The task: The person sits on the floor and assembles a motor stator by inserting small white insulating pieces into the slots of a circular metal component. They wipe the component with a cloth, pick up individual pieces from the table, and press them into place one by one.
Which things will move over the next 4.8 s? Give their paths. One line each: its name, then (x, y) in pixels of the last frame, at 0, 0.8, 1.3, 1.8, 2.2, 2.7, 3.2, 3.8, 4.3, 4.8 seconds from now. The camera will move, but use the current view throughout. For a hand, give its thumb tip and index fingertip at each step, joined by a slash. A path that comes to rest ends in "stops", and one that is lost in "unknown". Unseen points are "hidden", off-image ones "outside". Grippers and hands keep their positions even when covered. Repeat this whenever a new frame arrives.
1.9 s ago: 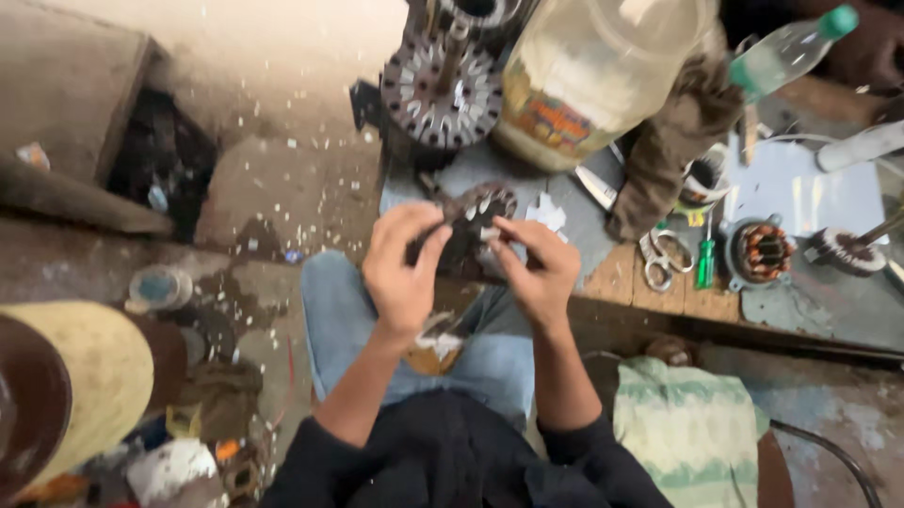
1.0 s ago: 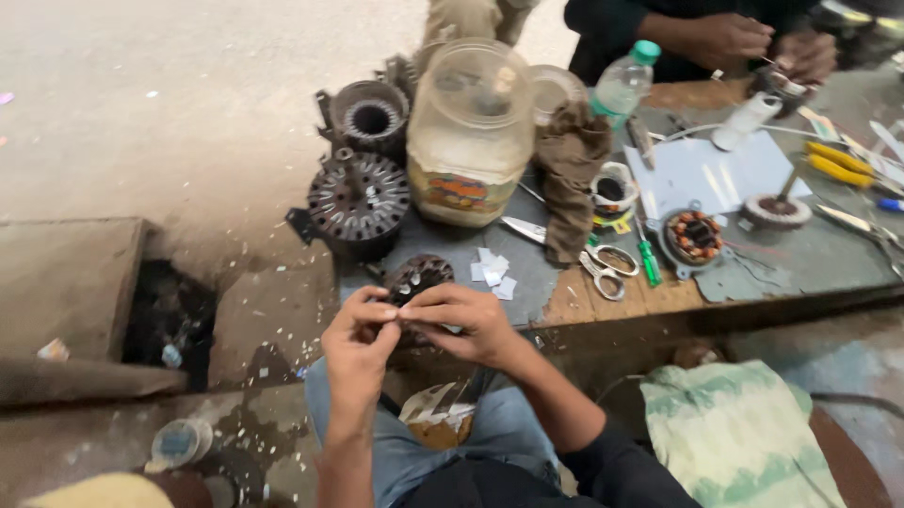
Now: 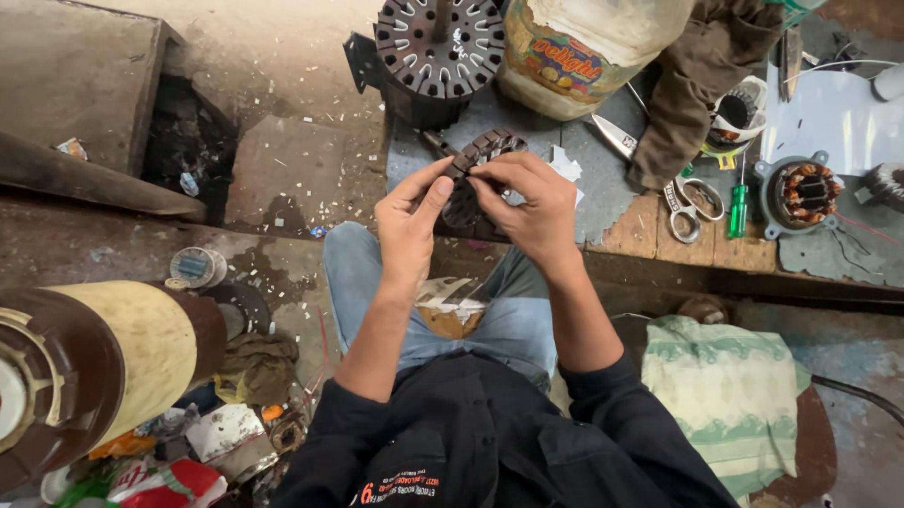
small white insulating piece: hidden hidden (573, 199) (576, 200) (575, 195) (574, 196) (517, 201) (480, 198) (483, 168) (482, 167)
left hand: (447, 181)/(449, 159) (449, 179)/(451, 157) (463, 174)/(455, 148) (478, 173)/(458, 151) (480, 168)/(459, 140) (521, 211)/(525, 193) (511, 211)/(508, 198) (472, 201)/(474, 189) (455, 169)/(458, 149) (456, 169)/(460, 150)
right hand: (476, 181)/(480, 167) (479, 179)/(486, 164) (577, 176)/(584, 163) (569, 210)/(590, 190) (569, 207)/(589, 188) (573, 205)/(587, 181) (526, 213)/(526, 198) (498, 215)/(496, 197) (494, 180)/(498, 165) (484, 180)/(496, 157)

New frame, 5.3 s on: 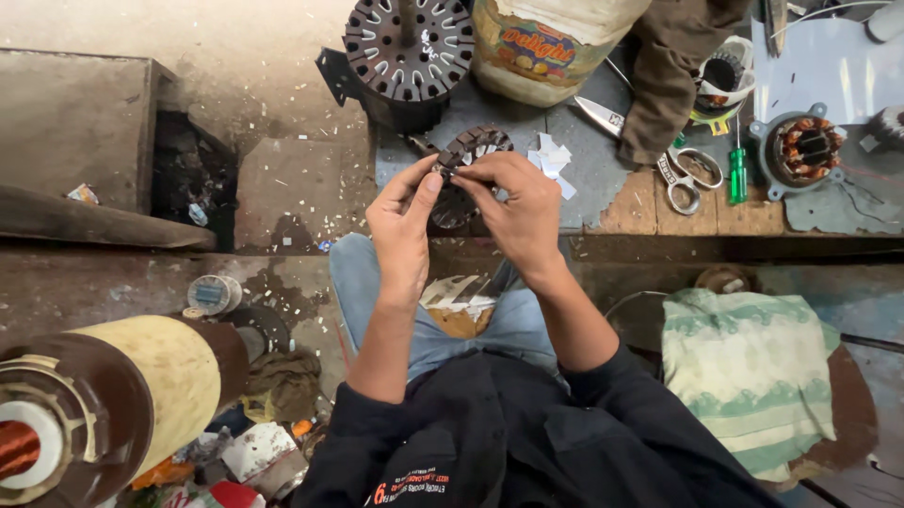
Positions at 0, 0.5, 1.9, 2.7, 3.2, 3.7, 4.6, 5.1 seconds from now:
round slotted metal stator: (469, 175) (470, 167) (478, 154) (478, 154) (473, 156) (475, 156) (470, 168) (463, 163)
small white insulating piece: (565, 188) (565, 188) (531, 185) (480, 195) (477, 161) (462, 155) hidden hidden
left hand: (434, 180)/(434, 162) (454, 167)/(440, 147) (513, 199)/(508, 186) (476, 198)/(470, 194) (446, 172)/(439, 147) (447, 167)/(445, 146) (452, 164)/(438, 139) (453, 152)/(431, 134)
right hand: (461, 180)/(467, 167) (594, 173)/(598, 161) (541, 194)/(543, 176) (499, 213)/(490, 197) (483, 168)/(485, 154) (469, 163)/(469, 146) (536, 141)/(536, 130) (556, 152)/(560, 138)

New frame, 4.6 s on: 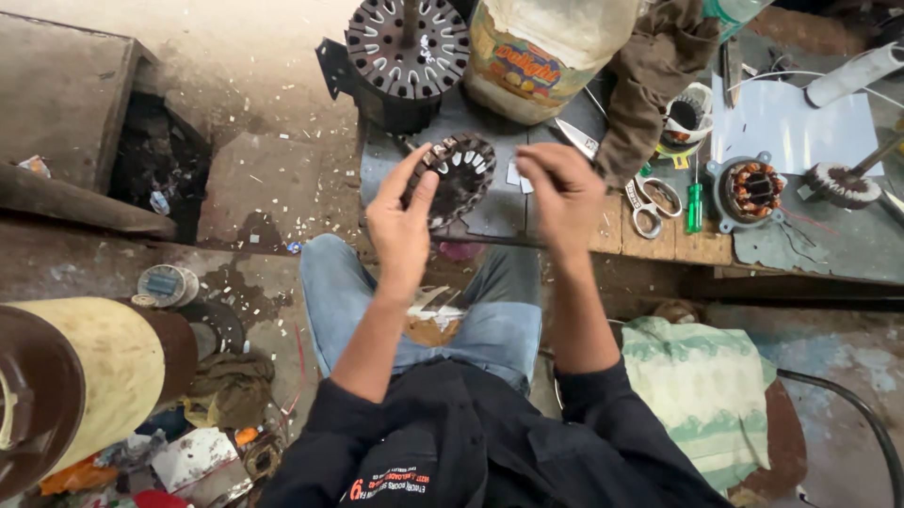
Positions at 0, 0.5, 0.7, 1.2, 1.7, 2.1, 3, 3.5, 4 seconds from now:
small white insulating piece: hidden (529, 176) (528, 178) (511, 184) (490, 192) (465, 200) (442, 171) stops
left hand: (437, 173)/(426, 147) (441, 161)/(420, 140) (445, 164)/(424, 140) (456, 188)/(438, 162) (488, 203)/(480, 189) (458, 206)/(454, 195) (421, 176)/(425, 156) stops
right hand: (521, 160)/(522, 149) (537, 174)/(542, 161) (532, 177)/(532, 159) (558, 167)/(559, 154) (498, 206)/(502, 185) (476, 209)/(474, 191) (451, 178)/(455, 166) (449, 184)/(459, 156) (451, 175)/(457, 164)

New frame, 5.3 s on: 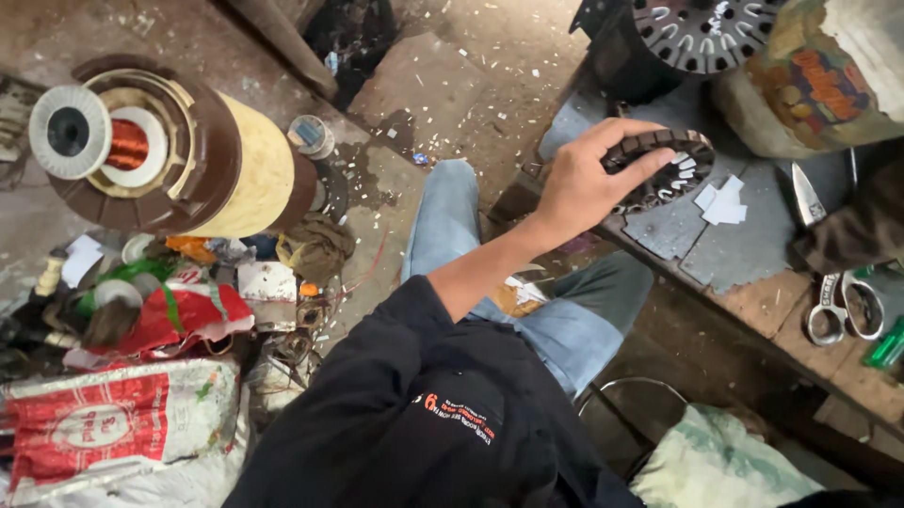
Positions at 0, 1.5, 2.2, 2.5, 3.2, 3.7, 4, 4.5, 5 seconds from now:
round slotted metal stator: (658, 168) (621, 176) (661, 190) (661, 190) (661, 190) (636, 188) stops
small white insulating piece: hidden (694, 214) (660, 236) (659, 222) (638, 206) (636, 194) (627, 181) (634, 186) hidden
left hand: (662, 155)/(654, 128) (632, 167)/(628, 130) (672, 239)/(679, 224) (666, 232)/(673, 217) (634, 211)/(642, 202) (611, 170)/(620, 154) (611, 172)/(620, 158) (615, 173)/(625, 160) (622, 179)/(626, 155)
right hand: (792, 331)/(817, 324) (683, 230)/(710, 208) (663, 248)/(681, 234) (661, 240)/(675, 227) (661, 243)/(684, 227) (643, 205)/(662, 197) (637, 190)/(652, 181) (641, 194)/(662, 185) (704, 213)/(715, 205)

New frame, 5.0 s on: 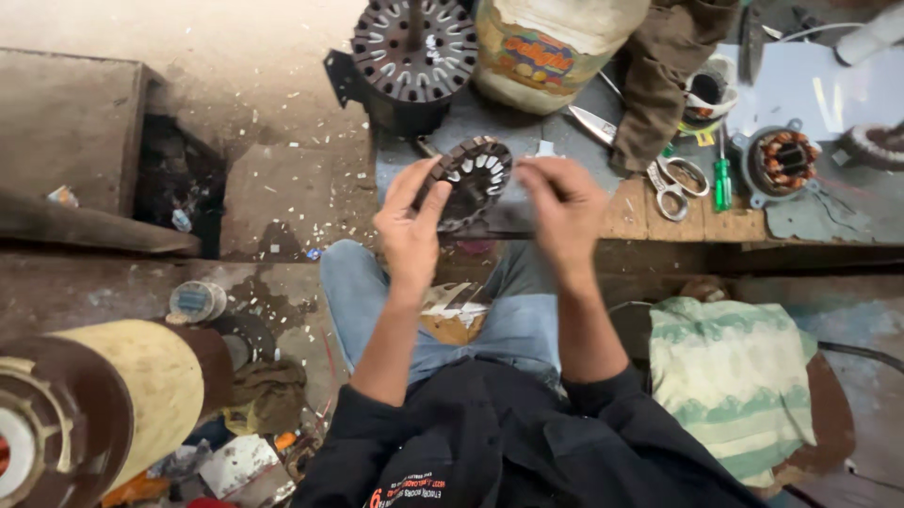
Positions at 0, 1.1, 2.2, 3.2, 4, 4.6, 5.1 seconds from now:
round slotted metal stator: (466, 183) (450, 189) (503, 177) (473, 178) (472, 175) (471, 174) (469, 186)
small white insulating piece: hidden (523, 169) (504, 202) (459, 179) (467, 171) (478, 154) hidden
left hand: (443, 184)/(433, 162) (449, 179)/(425, 152) (498, 208)/(497, 197) (439, 183)/(441, 164) (443, 175)/(445, 156) (452, 177)/(441, 151) (455, 176)/(435, 154)
right hand: (524, 169)/(527, 159) (533, 199)/(520, 180) (516, 213)/(518, 198) (468, 183)/(470, 170) (477, 178)/(484, 166) (488, 169)/(495, 155) (494, 173)/(496, 157)

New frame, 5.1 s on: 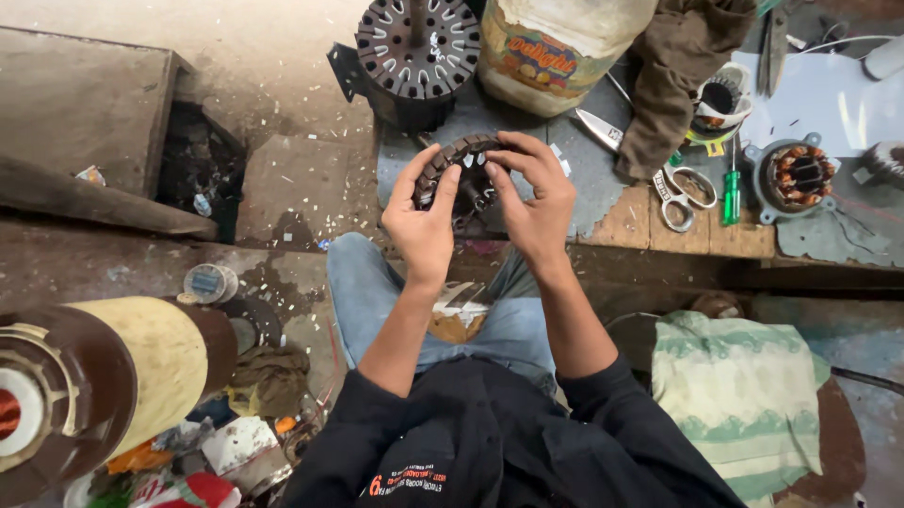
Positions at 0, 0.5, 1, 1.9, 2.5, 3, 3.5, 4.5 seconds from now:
round slotted metal stator: (466, 181) (466, 181) (462, 182) (464, 177) (476, 176) (477, 173) (503, 171) (503, 171)
small white insulating piece: hidden hidden hidden (563, 167) (563, 167) (563, 167) (577, 165) (499, 227)
left hand: (453, 170)/(435, 149) (451, 176)/(435, 149) (448, 180)/(435, 153) (456, 171)/(432, 151) (469, 172)/(439, 149) (466, 182)/(430, 147) (458, 194)/(428, 165) (509, 238)/(510, 227)
right hand: (491, 168)/(493, 152) (461, 169)/(486, 136) (461, 171)/(488, 139) (548, 182)/(565, 159) (585, 184)/(599, 166) (584, 175)/(600, 158) (587, 175)/(610, 154) (540, 244)/(542, 220)

